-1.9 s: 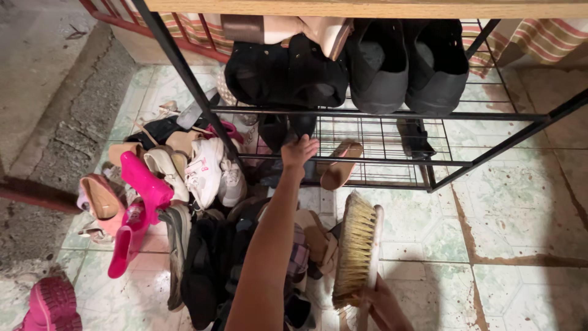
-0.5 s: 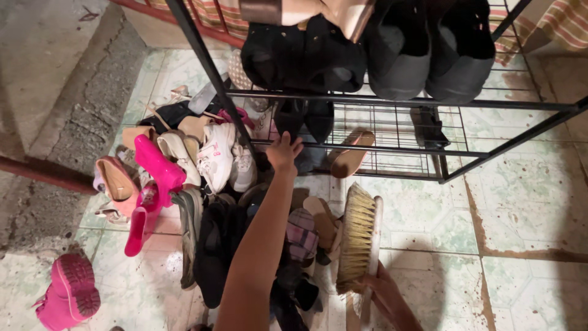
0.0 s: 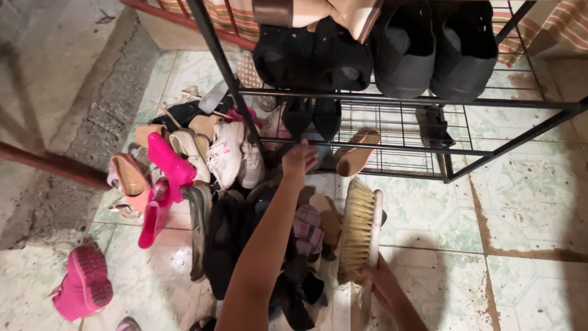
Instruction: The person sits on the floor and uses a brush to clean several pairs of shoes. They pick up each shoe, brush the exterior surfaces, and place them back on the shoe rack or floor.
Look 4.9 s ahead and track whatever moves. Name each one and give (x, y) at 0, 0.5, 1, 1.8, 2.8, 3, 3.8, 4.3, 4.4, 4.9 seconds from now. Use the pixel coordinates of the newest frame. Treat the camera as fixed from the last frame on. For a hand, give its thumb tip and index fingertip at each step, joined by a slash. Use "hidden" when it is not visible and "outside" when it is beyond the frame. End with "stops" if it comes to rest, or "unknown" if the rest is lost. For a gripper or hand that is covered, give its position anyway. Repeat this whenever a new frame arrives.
white hand brush with yellow bristles: (361, 231) (374, 224) (389, 242) (411, 241) (371, 277) (317, 267) (370, 275) (341, 271) (317, 290) (296, 327)
black pointed slingback heel: (309, 283) (309, 283) (310, 292) (334, 247) (288, 231) (291, 209) (291, 232) (310, 220) (311, 220) (314, 230)
left hand: (305, 142)/(310, 145) (307, 207)/(303, 214) (299, 264)/(296, 260) (295, 250)/(288, 225) (265, 242)/(264, 226) (292, 253)/(270, 224) (266, 235)/(282, 226) (292, 246)/(310, 229) (275, 248)/(291, 226) (288, 229)/(311, 238)
right hand: (362, 271)/(362, 249) (367, 265)/(367, 246) (381, 284)/(380, 268) (405, 293)/(391, 274) (397, 320)/(399, 292) (367, 322)/(364, 294) (391, 315)/(397, 295) (378, 324)/(379, 291) outside/(369, 311) outside/(359, 326)

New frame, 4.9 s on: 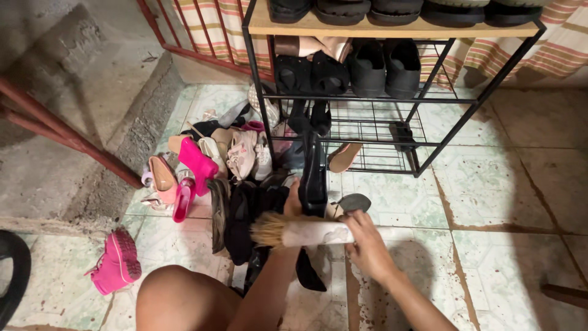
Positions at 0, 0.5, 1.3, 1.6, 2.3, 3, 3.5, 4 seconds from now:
white hand brush with yellow bristles: (303, 232) (309, 237) (323, 240) (376, 201) (343, 221) (376, 190) (358, 197) (359, 207)
black pointed slingback heel: (313, 179) (317, 183) (323, 192) (326, 210) (321, 213) (325, 190) (310, 203) (311, 212)
left hand: (296, 180)/(312, 184) (309, 180)/(321, 192) (313, 195)/(320, 187) (321, 203)/(328, 195) (315, 213)/(323, 213) (301, 183)/(324, 186) (300, 185)/(314, 183) (305, 190)/(314, 204)
right hand: (352, 245)/(343, 224) (350, 243)/(343, 229) (364, 235)/(355, 229) (395, 221)/(398, 208) (390, 210)/(368, 219) (373, 227)/(376, 198) (401, 219)/(393, 202) (405, 228)/(394, 206)

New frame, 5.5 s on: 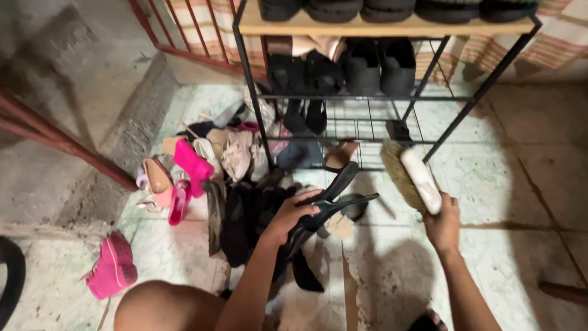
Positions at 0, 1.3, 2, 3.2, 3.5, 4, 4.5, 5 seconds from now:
white hand brush with yellow bristles: (413, 177) (335, 209) (311, 245) (334, 230) (367, 199) (362, 195) (363, 191) (360, 203)
black pointed slingback heel: (320, 208) (316, 229) (308, 195) (317, 190) (317, 213) (324, 231) (327, 227) (321, 195)
left hand: (315, 213)/(321, 197) (311, 209)/(319, 199) (291, 185)/(318, 196) (296, 199)/(319, 200) (309, 192)/(322, 198) (321, 204)/(330, 213) (319, 202)/(328, 211) (303, 188)/(317, 186)
right hand: (420, 211)/(425, 194) (385, 220)/(377, 202) (353, 239)/(343, 228) (369, 232)/(359, 224) (388, 216)/(389, 206) (389, 218)/(388, 200) (385, 209)/(390, 196) (359, 243)/(347, 229)

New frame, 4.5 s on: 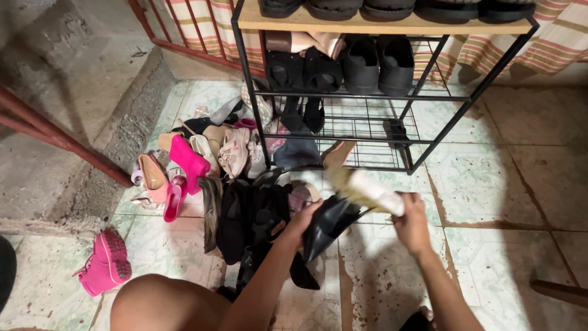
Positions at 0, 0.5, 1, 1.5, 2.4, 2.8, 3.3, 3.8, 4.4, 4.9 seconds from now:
white hand brush with yellow bristles: (366, 190) (362, 202) (363, 190) (376, 181) (378, 194) (378, 191) (375, 191) (364, 196) (355, 216) (344, 229)
black pointed slingback heel: (328, 224) (324, 192) (329, 173) (337, 136) (336, 117) stops
black pointed slingback heel: (302, 273) (302, 273) (302, 273) (302, 273) (302, 273) (302, 273) (302, 273) (302, 273) (297, 267) (320, 252)
left hand: (321, 200)/(329, 210) (305, 185)/(319, 184) (338, 201)/(325, 188) (335, 154)/(328, 157) (340, 126)/(332, 127) (338, 130)/(336, 133) (317, 177)/(316, 174) (295, 213)/(291, 213) (306, 272)/(289, 255) (317, 252)/(309, 244)
right hand: (388, 209)/(393, 196) (360, 242)/(348, 228) (358, 227)/(354, 210) (368, 212)/(366, 205) (374, 221)/(368, 218) (375, 217)/(368, 215) (372, 218)/(369, 215) (364, 219)/(360, 220) (356, 238)/(354, 238) (352, 247)/(346, 248)

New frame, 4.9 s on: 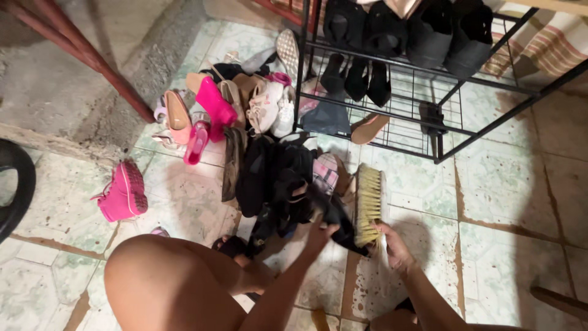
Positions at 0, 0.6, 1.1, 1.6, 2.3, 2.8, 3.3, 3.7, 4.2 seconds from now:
white hand brush with yellow bristles: (369, 205) (420, 157) (403, 182) (398, 190) (346, 213) (384, 190) (429, 179) (409, 182) (398, 187)
black pointed slingback heel: (336, 222) (360, 167) (349, 162) (347, 160) (350, 158) (358, 174) (355, 180) (356, 190) (363, 182)
left hand: (337, 222)/(329, 213) (351, 153)/(347, 147) (337, 155)/(333, 148) (332, 153)/(353, 156) (334, 159)/(356, 163) (351, 160)/(360, 163) (354, 170)/(361, 161) (358, 175)/(365, 172) (362, 174)/(367, 169)
right hand: (375, 224)/(367, 223) (403, 208)/(418, 178) (399, 217)/(410, 197) (401, 216)/(409, 202) (383, 220)/(378, 205) (400, 212)/(403, 203) (439, 210)/(448, 197) (431, 212)/(437, 197) (408, 218)/(413, 203)

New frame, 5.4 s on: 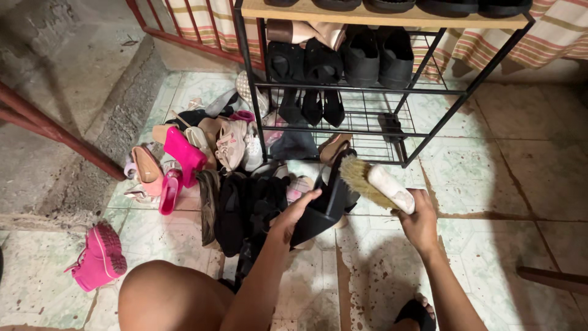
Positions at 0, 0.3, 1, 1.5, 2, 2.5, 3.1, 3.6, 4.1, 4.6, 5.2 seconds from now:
white hand brush with yellow bristles: (378, 184) (332, 232) (379, 187) (350, 199) (383, 179) (376, 184) (388, 170) (363, 196) (362, 198) (357, 207) (384, 192)
black pointed slingback heel: (325, 204) (335, 194) (323, 223) (322, 199) (329, 210) (326, 214) (334, 209) (315, 209) (310, 209) (311, 211) (325, 208)
left hand: (318, 190)/(327, 198) (322, 205)/(329, 204) (322, 215)/(331, 212) (310, 184)/(328, 188) (317, 195)/(329, 191) (316, 197)/(323, 193) (322, 197)/(330, 195) (308, 184)/(316, 189) (303, 189)/(310, 196) (309, 190)/(315, 197) (319, 191)/(327, 195)
right hand: (394, 210)/(398, 197) (368, 226)/(361, 217) (396, 205)/(400, 194) (365, 222)/(365, 209) (400, 205)/(406, 190) (401, 208)/(401, 191) (410, 202)/(416, 185) (406, 213)/(397, 195) (408, 213)/(396, 197) (399, 216)/(387, 203) (411, 215)/(408, 199)

